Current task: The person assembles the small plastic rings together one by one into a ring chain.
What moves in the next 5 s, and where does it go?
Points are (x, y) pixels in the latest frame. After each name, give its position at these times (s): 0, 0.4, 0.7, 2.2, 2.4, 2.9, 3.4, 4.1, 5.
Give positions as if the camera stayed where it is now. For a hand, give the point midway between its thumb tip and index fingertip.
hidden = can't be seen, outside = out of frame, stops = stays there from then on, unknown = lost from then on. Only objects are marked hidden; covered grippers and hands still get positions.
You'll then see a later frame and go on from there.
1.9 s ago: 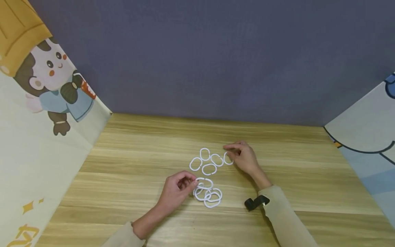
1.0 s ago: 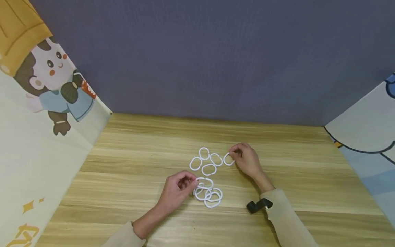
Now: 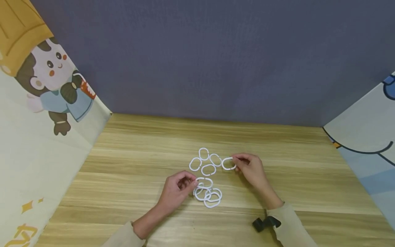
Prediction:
white plastic ring: (229, 163) (225, 165) (222, 166) (211, 176) (212, 179) (213, 182) (212, 182) (210, 183) (207, 185)
right hand: (235, 159) (233, 165) (230, 167) (218, 180) (219, 179) (218, 179) (217, 179) (216, 180) (213, 184)

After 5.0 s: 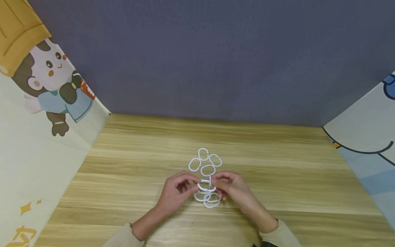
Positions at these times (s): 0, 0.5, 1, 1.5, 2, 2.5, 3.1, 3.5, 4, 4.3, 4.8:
white plastic ring chain: (207, 196) (207, 195) (207, 195) (207, 193) (202, 197) (195, 182) (181, 180) (173, 183) (172, 183) (176, 185) (164, 181)
white plastic ring: (207, 186) (205, 184) (204, 182) (199, 178) (180, 177) (160, 169) (147, 173) (142, 176) stops
left hand: (201, 187) (199, 186) (197, 185) (193, 180) (173, 178) (154, 168) (142, 170) (135, 175) (146, 168) (177, 178) (195, 186)
right hand: (213, 184) (214, 181) (221, 194) (223, 191) (232, 187) (235, 185) (222, 185) (212, 188) (210, 188) stops

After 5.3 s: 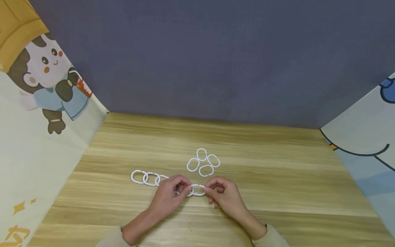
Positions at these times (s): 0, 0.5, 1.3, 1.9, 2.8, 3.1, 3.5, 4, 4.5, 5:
white plastic ring: (206, 170) (206, 170) (206, 170) (208, 170) (212, 170) (214, 169) (215, 170) (209, 177) (205, 182) (207, 184)
right hand: (206, 192) (212, 182) (210, 167) (212, 166) (219, 171) (220, 175) (221, 177) (215, 183) (211, 188) (211, 183)

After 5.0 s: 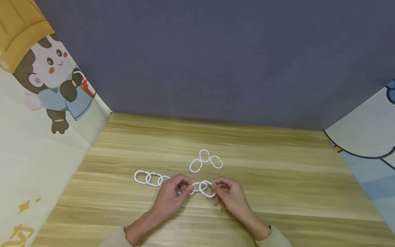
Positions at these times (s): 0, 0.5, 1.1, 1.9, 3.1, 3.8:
left hand: (194, 189) (192, 187) (196, 193) (200, 199) (196, 193) (197, 192)
right hand: (212, 188) (215, 186) (212, 190) (210, 191) (221, 175) (217, 169)

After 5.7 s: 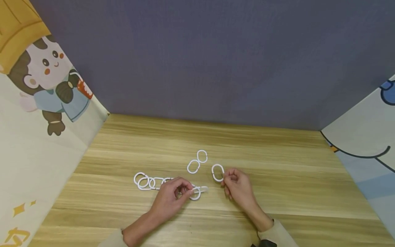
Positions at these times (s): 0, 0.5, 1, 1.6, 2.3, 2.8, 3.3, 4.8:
white plastic ring: (218, 173) (215, 177) (208, 182) (205, 186) (211, 188) (211, 192) (210, 194) (205, 195)
right hand: (225, 179) (222, 182) (215, 188) (212, 192) (216, 185) (216, 189) (214, 192) (212, 188)

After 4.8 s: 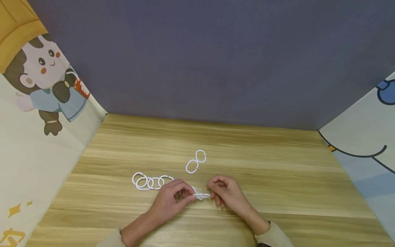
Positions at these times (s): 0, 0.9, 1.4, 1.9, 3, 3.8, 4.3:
white plastic ring: (192, 166) (192, 166) (192, 166) (192, 167) (197, 162) (207, 162) (209, 172)
right hand: (209, 188) (204, 164) (195, 160) (194, 162) (201, 156) (213, 163) (216, 176)

